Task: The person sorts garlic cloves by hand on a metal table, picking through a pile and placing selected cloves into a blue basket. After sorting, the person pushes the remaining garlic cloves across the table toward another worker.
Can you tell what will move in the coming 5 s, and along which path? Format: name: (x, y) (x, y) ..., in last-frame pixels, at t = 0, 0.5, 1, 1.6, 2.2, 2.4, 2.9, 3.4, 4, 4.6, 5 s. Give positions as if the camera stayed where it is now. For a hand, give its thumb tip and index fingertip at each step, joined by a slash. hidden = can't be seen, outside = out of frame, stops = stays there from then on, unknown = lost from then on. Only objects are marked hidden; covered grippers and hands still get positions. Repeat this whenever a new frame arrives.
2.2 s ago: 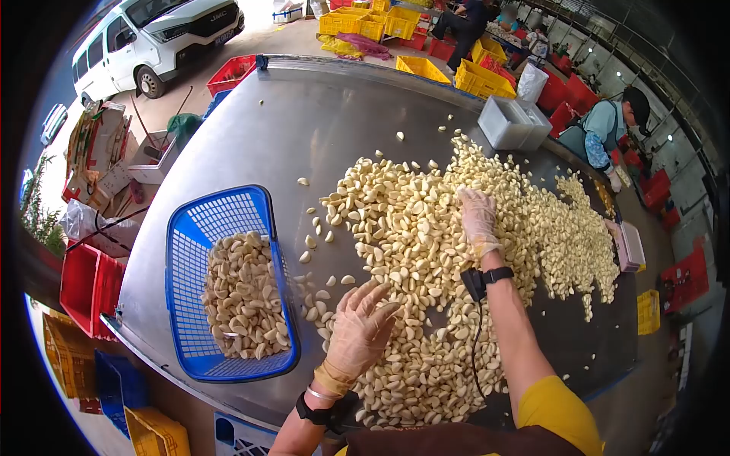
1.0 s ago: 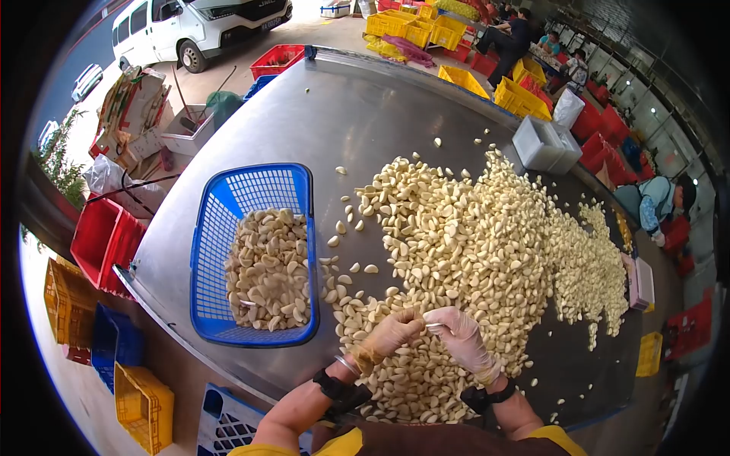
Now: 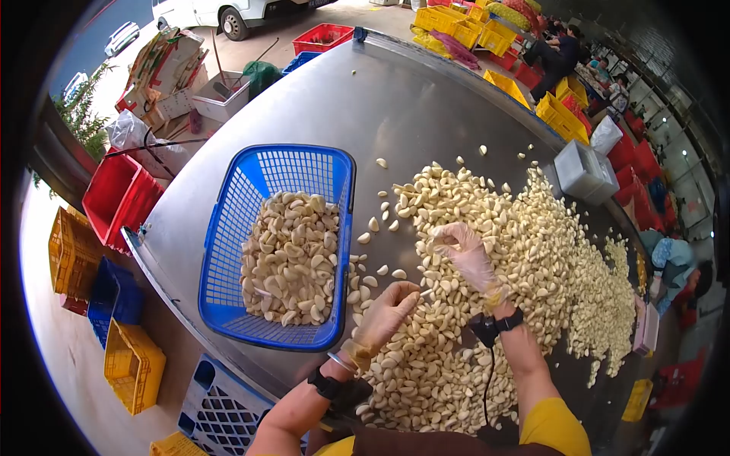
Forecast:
pile of peeled garlic cloves: (479, 285) (479, 285) (479, 285) (479, 285) (479, 285) (479, 285) (479, 285) (471, 312) (495, 322) (501, 334) (490, 344)
thin pale garlic stem: (424, 293) (424, 347) hidden hidden hidden hidden hidden hidden hidden hidden hidden
small handful of garlic cloves: hidden (426, 316) (423, 316) (445, 352) (390, 294) (323, 244) hidden hidden hidden hidden hidden
peeled garlic clove: hidden hidden hidden hidden hidden (475, 325) (382, 286) hidden hidden hidden hidden
left hand: (416, 292)/(417, 289) (434, 313)/(440, 319) (429, 308)/(437, 316) (457, 349)/(453, 358) (395, 290)/(398, 288) (318, 263)/(316, 236) (440, 389)/(445, 384) (426, 363)/(413, 351) (409, 416)/(454, 406) (354, 409)/(379, 379) (352, 417)/(364, 394)
right hand: (435, 249)/(437, 236) (439, 326)/(446, 306) (427, 332)/(437, 304) (452, 357)/(460, 344) (440, 368)/(438, 360) (471, 331)/(475, 326) (412, 293)/(421, 252) (451, 380)/(449, 356) (479, 389)/(478, 369) (443, 442)/(427, 432) (479, 384)/(509, 356)

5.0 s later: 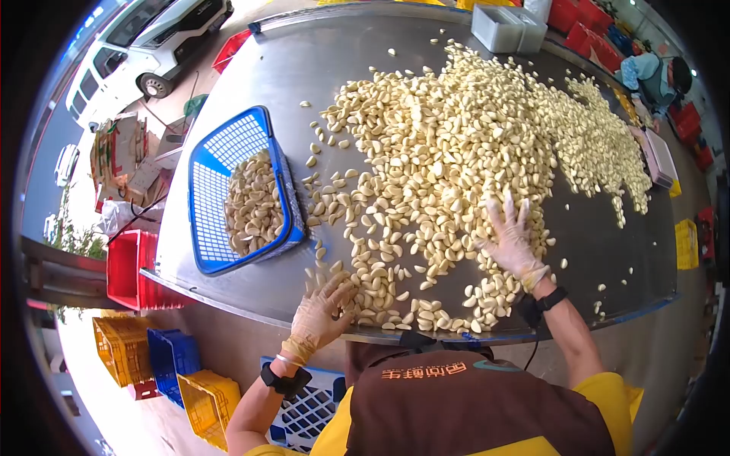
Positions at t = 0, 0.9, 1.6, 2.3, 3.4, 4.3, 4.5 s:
pile of peeled garlic cloves: (439, 182) (421, 186) (421, 186) (421, 186) (421, 186) (463, 186) (466, 186)
left hand: (353, 314)/(353, 286) (336, 293)/(329, 286) (320, 293)/(318, 286) (407, 318)/(392, 316) (241, 274)/(238, 262) (359, 308)/(353, 299) (351, 299)/(347, 297)
right hand: (475, 243)/(490, 201) (302, 187)/(300, 176) (417, 262)/(403, 251) (404, 312)/(401, 310) (360, 259)/(354, 257) (473, 297)/(452, 292) (505, 234)/(488, 230)

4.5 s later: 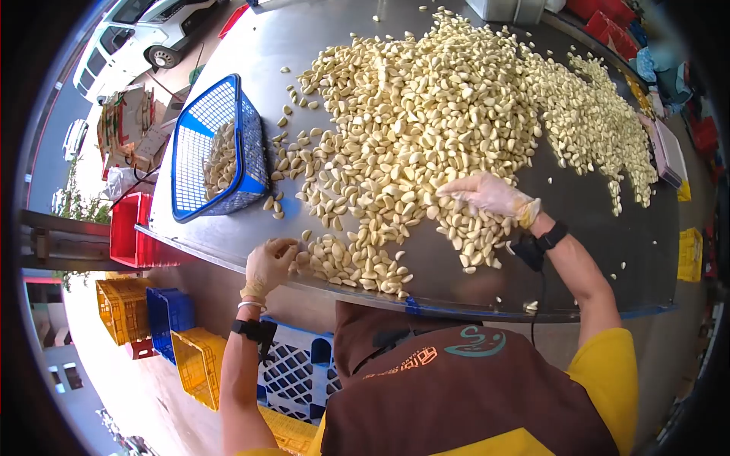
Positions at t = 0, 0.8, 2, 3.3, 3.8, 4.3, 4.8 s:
pile of peeled garlic cloves: (416, 142) (414, 156) (427, 143) (435, 152) (424, 152) stops
handful of garlic cloves: hidden hidden hidden hidden hidden (460, 246) (443, 226)
left hand: (294, 248)/(294, 247) (282, 237)/(280, 238) (425, 230)/(413, 188) (424, 280)/(440, 258) (481, 231)/(493, 239) (460, 236)/(468, 231) (445, 210)/(448, 206)
right hand: (460, 195)/(441, 190) (468, 206)/(454, 186) (482, 286)/(455, 272) (541, 262)/(531, 251) (502, 226)/(500, 220) (468, 199)/(465, 192) (461, 207)/(467, 203)

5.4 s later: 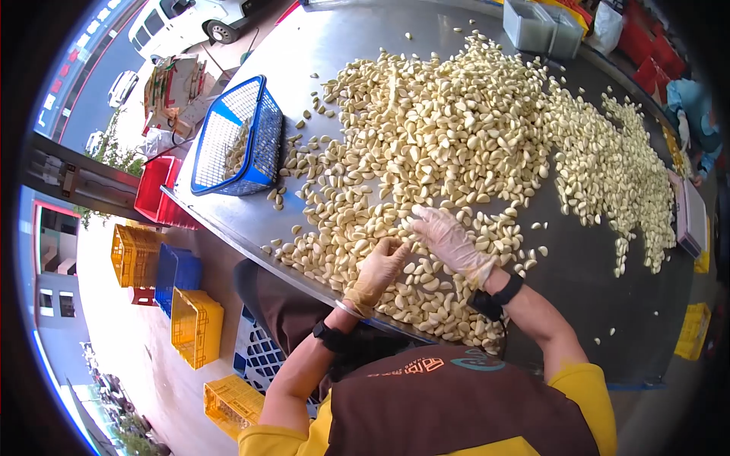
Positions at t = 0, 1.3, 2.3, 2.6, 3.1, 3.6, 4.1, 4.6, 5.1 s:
pile of peeled garlic cloves: (428, 182) (428, 182) (428, 182) (419, 154) (416, 150) (400, 159) (402, 158) (401, 151) (379, 146)
handful of garlic cloves: (398, 252) (228, 145) hidden hidden hidden hidden hidden hidden hidden
handful of garlic cloves: hidden hidden (397, 185) (339, 189) (345, 190) (360, 201) (351, 196) (375, 221) (369, 210)
left hand: (408, 244)/(404, 247) (236, 143)/(233, 139) (387, 167)/(399, 168) (337, 172)/(348, 171) (347, 172)/(355, 171) (361, 187)/(371, 185) (351, 182)/(362, 179) (384, 211)/(396, 218) (369, 191)/(390, 197)
right hand: (423, 232)/(417, 222) (392, 198)/(384, 174) (390, 165)/(386, 158) (356, 178)/(359, 147) (362, 142)/(365, 116) (413, 196)/(402, 172) (396, 286)/(374, 262) (408, 222)/(398, 206) (381, 196)/(375, 185)

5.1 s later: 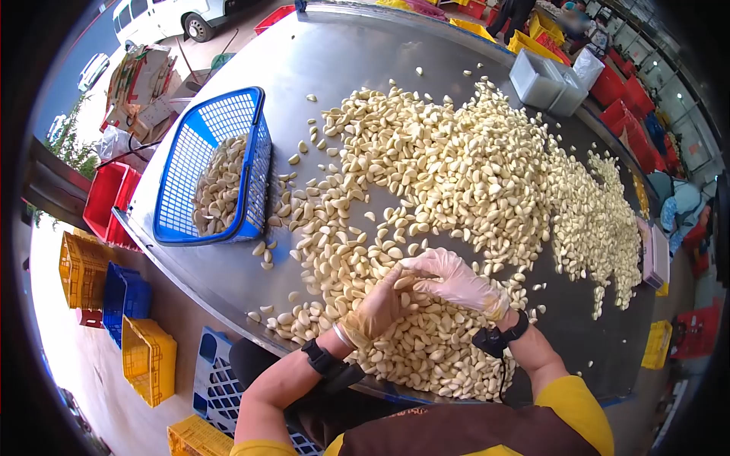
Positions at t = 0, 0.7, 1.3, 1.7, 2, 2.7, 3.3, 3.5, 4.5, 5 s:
pile of peeled garlic cloves: (428, 222) (428, 222) (428, 222) (428, 222) (428, 222) (428, 222) (428, 222) (437, 235) (427, 249) (423, 239)
handful of garlic cloves: (403, 290) (404, 292) (399, 288) (405, 293) (402, 291) (407, 295) (409, 304) (389, 276) (182, 182) hidden
left hand: (405, 268)/(424, 274) (401, 266)/(423, 272) (398, 269)/(415, 277) (404, 273)/(429, 275) (404, 269)/(428, 273) (407, 277)/(424, 286) (417, 289)/(434, 289) (391, 261)/(407, 260) (175, 162)/(181, 155) (318, 227)/(320, 214)
right hand: (418, 274)/(412, 262) (430, 242)/(429, 212) (471, 203)/(470, 191) (469, 204)/(469, 191) (435, 252)/(431, 238) (481, 266)/(485, 247) (453, 273)/(448, 260) (446, 313)/(449, 280) (459, 377)/(434, 356) (336, 224)/(323, 197)

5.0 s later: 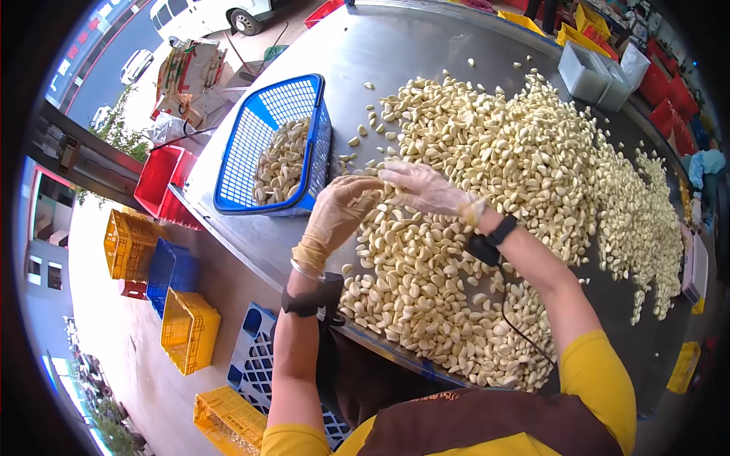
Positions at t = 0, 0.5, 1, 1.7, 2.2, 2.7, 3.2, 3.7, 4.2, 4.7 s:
pile of peeled garlic cloves: (473, 217) (475, 211) (480, 229) (549, 241) (578, 248) (552, 230) (582, 268) (585, 279) (613, 287) (634, 304)
left hand: (377, 198)/(379, 187) (398, 285)/(402, 276) (335, 248)/(310, 236) (507, 331)/(514, 303) (495, 339)/(514, 310) (341, 293)/(333, 280) (517, 364)/(509, 351) (445, 278)/(449, 243) (556, 350)/(567, 319) (595, 365)/(607, 350)
right hand: (393, 201)/(381, 175) (408, 273)/(390, 269) (333, 241)/(328, 227) (574, 325)/(570, 323) (527, 327)/(527, 305) (376, 300)/(366, 275) (517, 375)/(515, 357) (536, 369)/(542, 350) (531, 397)/(537, 392) (553, 404)/(555, 392)

